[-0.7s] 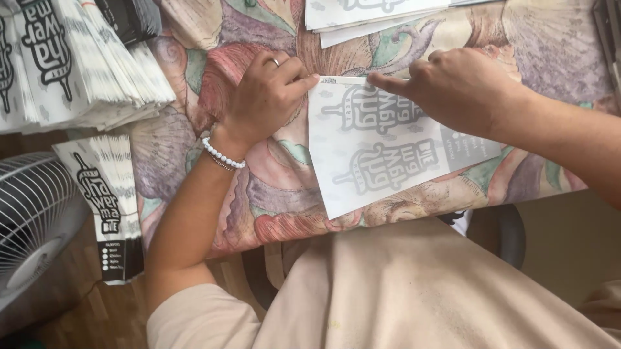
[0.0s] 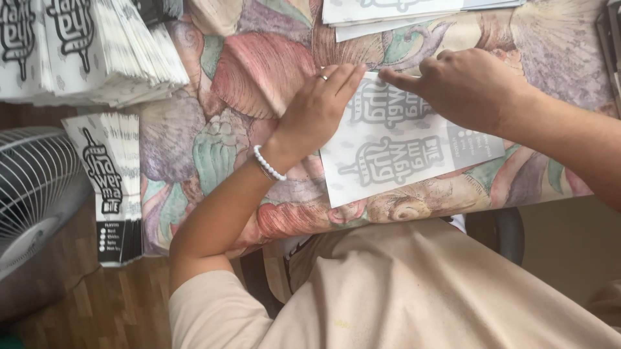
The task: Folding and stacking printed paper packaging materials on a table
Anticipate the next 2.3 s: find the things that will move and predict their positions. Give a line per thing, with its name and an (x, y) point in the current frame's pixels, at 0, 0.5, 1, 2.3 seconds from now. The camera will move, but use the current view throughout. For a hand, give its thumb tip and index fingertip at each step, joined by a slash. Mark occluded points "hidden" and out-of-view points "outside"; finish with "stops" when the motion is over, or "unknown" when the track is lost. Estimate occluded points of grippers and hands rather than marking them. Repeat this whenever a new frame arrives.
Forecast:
left hand: (338, 90)/(362, 67) (338, 94)/(363, 71) (347, 93)/(369, 74) (352, 95)/(376, 70)
right hand: (450, 74)/(382, 70) (453, 85)/(406, 68) (451, 90)/(427, 80) (438, 95)/(432, 84)

